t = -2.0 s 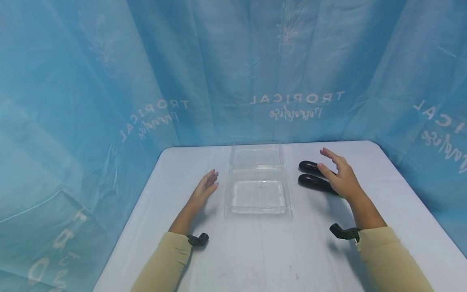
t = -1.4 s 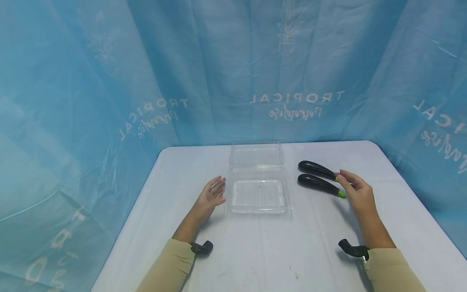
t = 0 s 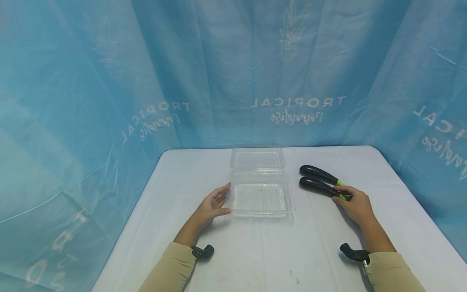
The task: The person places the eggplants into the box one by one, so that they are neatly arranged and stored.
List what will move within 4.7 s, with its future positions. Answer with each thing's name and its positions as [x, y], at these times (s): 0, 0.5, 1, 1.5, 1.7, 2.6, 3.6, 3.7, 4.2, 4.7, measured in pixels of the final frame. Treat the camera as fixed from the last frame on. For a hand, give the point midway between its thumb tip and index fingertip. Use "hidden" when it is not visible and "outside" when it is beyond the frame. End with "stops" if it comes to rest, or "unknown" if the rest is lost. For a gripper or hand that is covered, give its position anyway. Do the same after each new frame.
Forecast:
dark eggplant with green stem: [320, 187] [318, 182] [304, 166] [272, 167] [260, 169] [252, 183] stops
right hand: [327, 192] [326, 187] [312, 176] [281, 173] [270, 173] [261, 182] stops

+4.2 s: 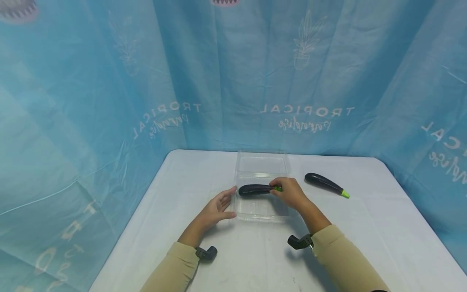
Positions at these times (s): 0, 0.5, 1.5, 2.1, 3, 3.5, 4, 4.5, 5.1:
dark eggplant with green stem: [259, 189] [258, 189] [262, 203] stops
dark eggplant with green stem: [325, 183] [325, 183] [325, 183] [325, 183] [325, 183] [324, 182] [324, 182] [324, 181] [312, 171]
right hand: [264, 188] [264, 189] [273, 179] [312, 175] [335, 180] [327, 185] [326, 186] [327, 185] [316, 176]

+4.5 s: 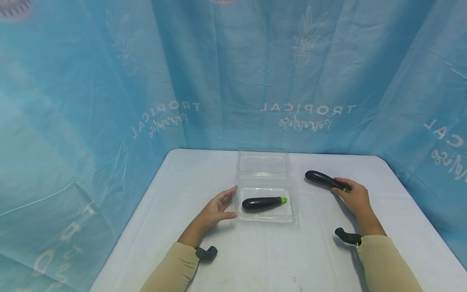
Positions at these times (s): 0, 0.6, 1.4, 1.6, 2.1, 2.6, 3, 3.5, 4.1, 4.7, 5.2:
dark eggplant with green stem: [325, 180] [313, 171] [273, 178] [268, 183] [263, 187] [261, 189] [259, 190] [260, 191] [261, 192] stops
right hand: [328, 184] [317, 175] [279, 180] [273, 184] [267, 187] [264, 189] [262, 190] [262, 190] [263, 190] [270, 181] [293, 177]

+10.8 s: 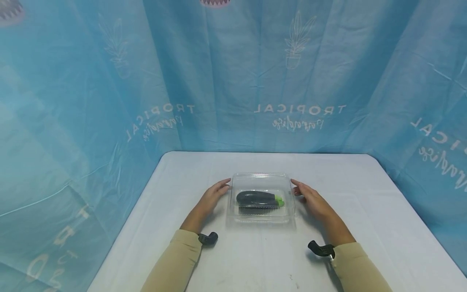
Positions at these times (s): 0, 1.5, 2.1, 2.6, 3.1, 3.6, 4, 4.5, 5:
left hand: [224, 182] [227, 196] stops
right hand: [290, 182] [286, 198] stops

